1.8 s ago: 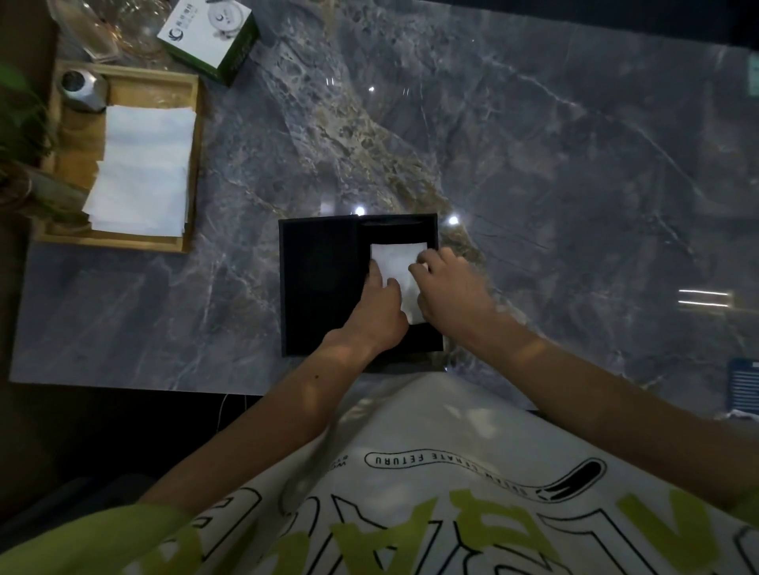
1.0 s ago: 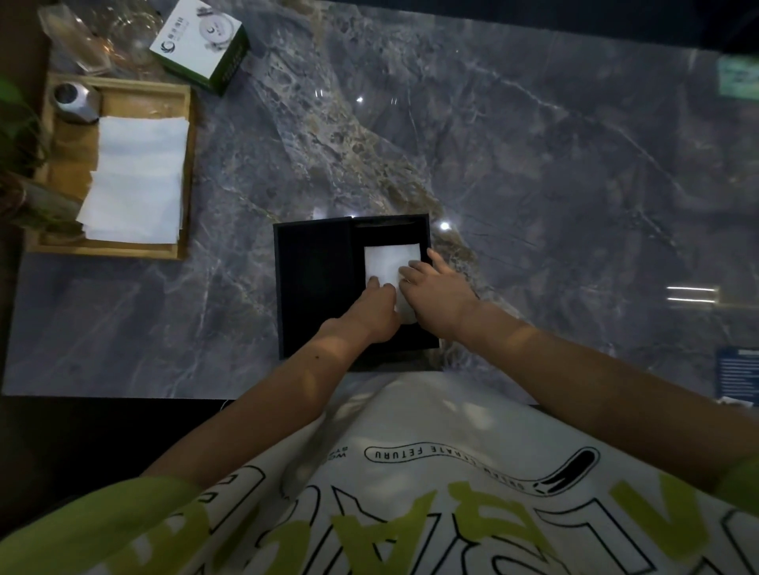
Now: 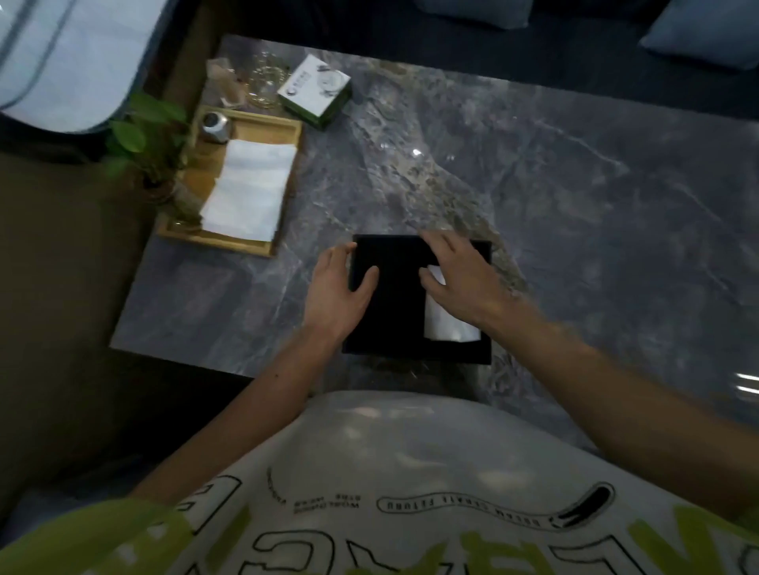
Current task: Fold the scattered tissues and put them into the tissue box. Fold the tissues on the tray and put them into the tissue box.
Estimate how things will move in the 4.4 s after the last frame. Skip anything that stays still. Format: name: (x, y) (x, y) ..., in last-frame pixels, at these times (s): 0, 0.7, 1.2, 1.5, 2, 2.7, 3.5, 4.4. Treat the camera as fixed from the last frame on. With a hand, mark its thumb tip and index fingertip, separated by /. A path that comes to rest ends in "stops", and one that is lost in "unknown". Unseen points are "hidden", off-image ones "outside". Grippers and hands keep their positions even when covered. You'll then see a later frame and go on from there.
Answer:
large white tissue stack: (250, 191) (250, 191) (250, 191) (251, 184) (265, 193) (276, 196) (367, 212) (483, 214)
left hand: (374, 264)/(353, 244) (247, 234)/(230, 220) (232, 199)/(218, 178) (234, 187)/(215, 165) (234, 188)/(215, 170) (250, 192)/(245, 198) (331, 198)/(348, 215) (446, 207)/(454, 171)
right hand: (422, 266)/(423, 230) (299, 224)/(302, 186) (258, 181)/(271, 157) (265, 178)/(285, 172) (274, 190)/(289, 188) (285, 188)/(286, 177) (380, 219)/(389, 177) (520, 227)/(527, 173)

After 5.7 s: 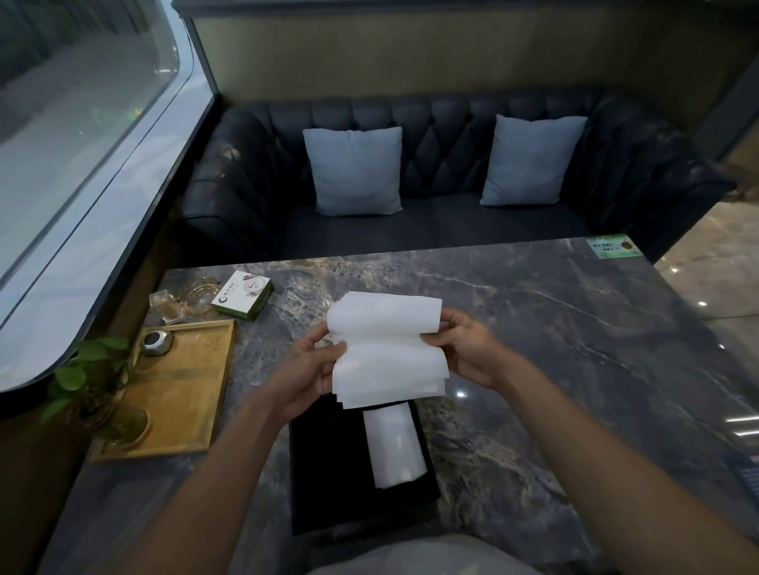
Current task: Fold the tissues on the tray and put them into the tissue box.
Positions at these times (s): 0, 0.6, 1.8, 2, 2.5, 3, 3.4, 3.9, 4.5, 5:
large white tissue stack: (388, 349) (385, 340) (376, 337) (370, 332) (385, 365) (378, 359) (382, 367) (385, 390) (385, 428) (389, 432)
left hand: (348, 348)/(354, 322) (343, 339)/(351, 316) (324, 337)/(347, 339) (320, 334)/(344, 336) (341, 332)/(355, 327) (365, 369)/(370, 347) (374, 381)/(369, 361) (361, 390)/(364, 389) (361, 432)/(367, 423) (382, 448)/(378, 436)
right hand: (421, 341)/(408, 316) (420, 333)/(406, 311) (421, 315)/(415, 315) (418, 297)/(401, 287) (398, 346)/(390, 306) (400, 331)/(391, 327) (388, 362)/(390, 344) (394, 390)/(395, 370) (396, 423)/(404, 399) (404, 426)/(404, 388)

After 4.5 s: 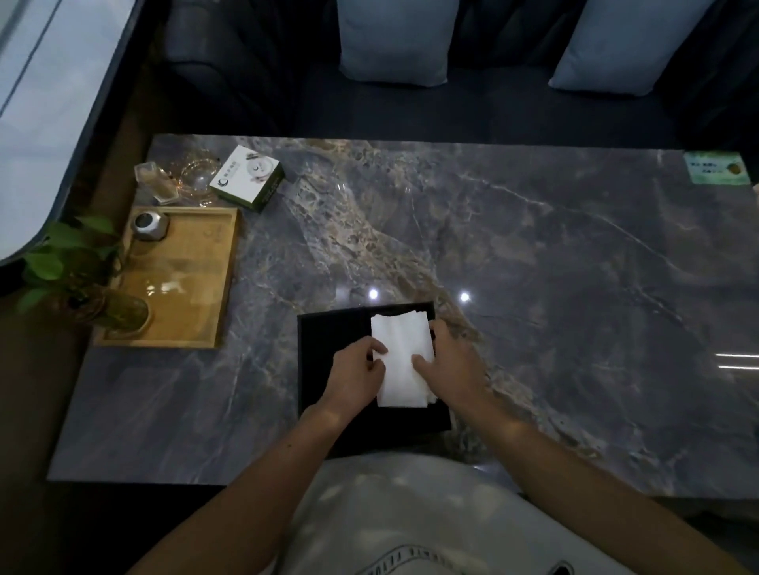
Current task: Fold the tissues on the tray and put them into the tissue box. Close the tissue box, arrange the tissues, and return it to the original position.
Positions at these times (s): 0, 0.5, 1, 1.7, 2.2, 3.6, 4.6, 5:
black tissue box: (379, 377) (379, 377) (379, 377) (379, 377) (379, 369) (405, 364) stops
left hand: (376, 360)/(383, 350) (396, 376)/(392, 360) (391, 382)/(394, 366) (389, 379)/(392, 371) (314, 341)/(297, 330) (403, 358)/(381, 337) (393, 367)/(372, 344) (391, 355)/(384, 350)
right hand: (415, 355)/(426, 330) (422, 357)/(427, 316) (429, 379)/(424, 343) (435, 392)/(424, 360) (429, 355)/(440, 328) (461, 329)/(428, 345) (449, 341)/(431, 349) (441, 340)/(424, 348)

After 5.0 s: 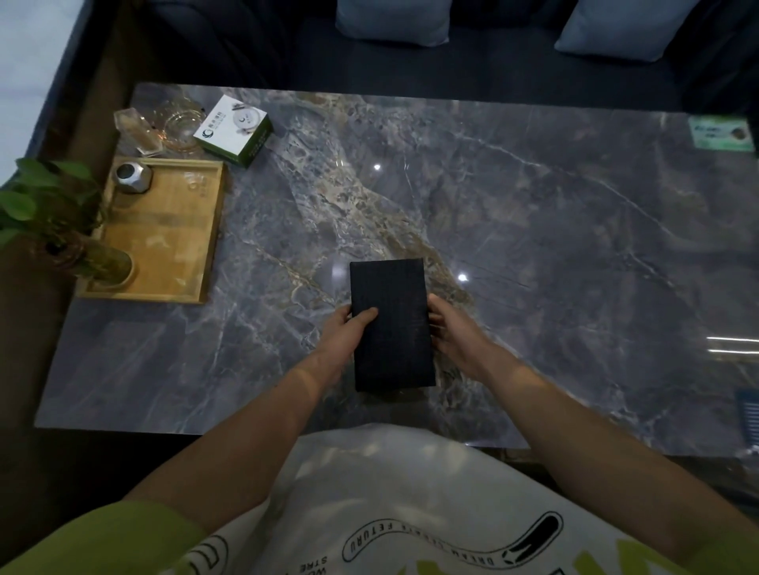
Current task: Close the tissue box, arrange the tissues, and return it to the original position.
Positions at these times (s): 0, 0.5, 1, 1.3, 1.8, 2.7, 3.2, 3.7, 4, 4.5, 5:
black tissue box: (393, 324) (369, 290) (348, 255) (343, 272) (341, 282) (343, 304) (344, 304) (346, 303) (345, 304) stops
small folded white tissue stack: hidden hidden hidden (339, 244) (339, 271) (338, 300) (340, 298) (349, 300) (333, 297) stops
left hand: (376, 310)/(370, 306) (329, 258)/(344, 263) (288, 229)/(325, 234) (307, 255)/(307, 248) (314, 310)/(303, 269) (313, 341)/(306, 300) (312, 341)/(306, 300) (315, 341)/(307, 300) (315, 340)/(306, 301) (334, 319)/(319, 293) (319, 310)/(318, 295)
right hand: (427, 295)/(410, 304) (416, 256)/(396, 266) (394, 226)/(372, 231) (376, 250)/(369, 248) (373, 317)/(368, 268) (344, 314)/(350, 293) (348, 295)/(366, 257) (352, 300)/(360, 276) (338, 295)/(339, 303) (338, 290)/(340, 295) (342, 284)/(342, 277)

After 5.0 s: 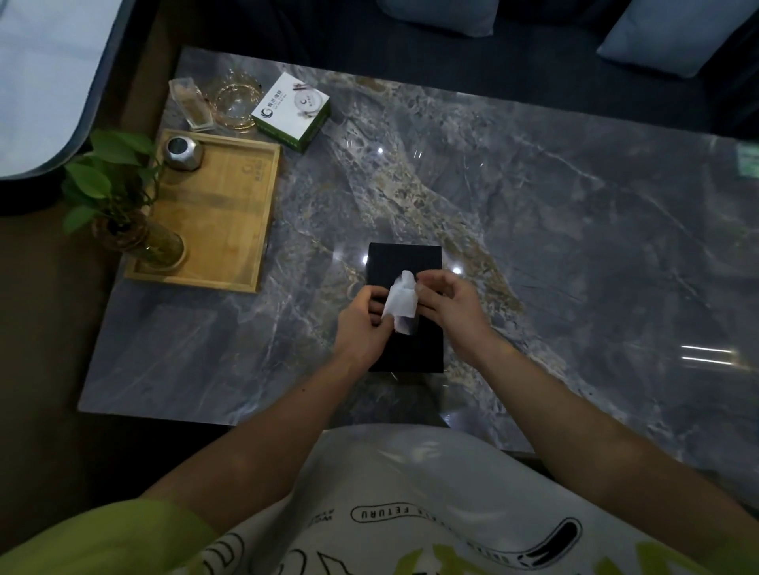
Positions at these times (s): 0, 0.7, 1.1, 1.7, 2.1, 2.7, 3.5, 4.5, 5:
black tissue box: (406, 307) (406, 307) (406, 307) (405, 309) (402, 305) (340, 309) (183, 353) (170, 363) (166, 365)
small folded white tissue stack: (402, 301) (390, 302) (396, 301) (386, 298) (385, 296) (317, 306) (147, 352) (136, 363) (129, 368)
left hand: (392, 313)/(391, 298) (416, 319)/(380, 283) (374, 284)/(378, 299) (371, 290)/(374, 305) (365, 282)/(370, 302) (281, 297)/(294, 318) (82, 358)/(120, 364) (66, 363)/(108, 370) (50, 452)/(114, 429)
right hand: (418, 288)/(417, 281) (400, 289)/(411, 271) (425, 284)/(427, 267) (426, 297)/(423, 289) (432, 293)/(423, 286) (367, 285)/(353, 284) (197, 331)/(191, 325) (189, 346)/(202, 348) (177, 339)/(185, 347)

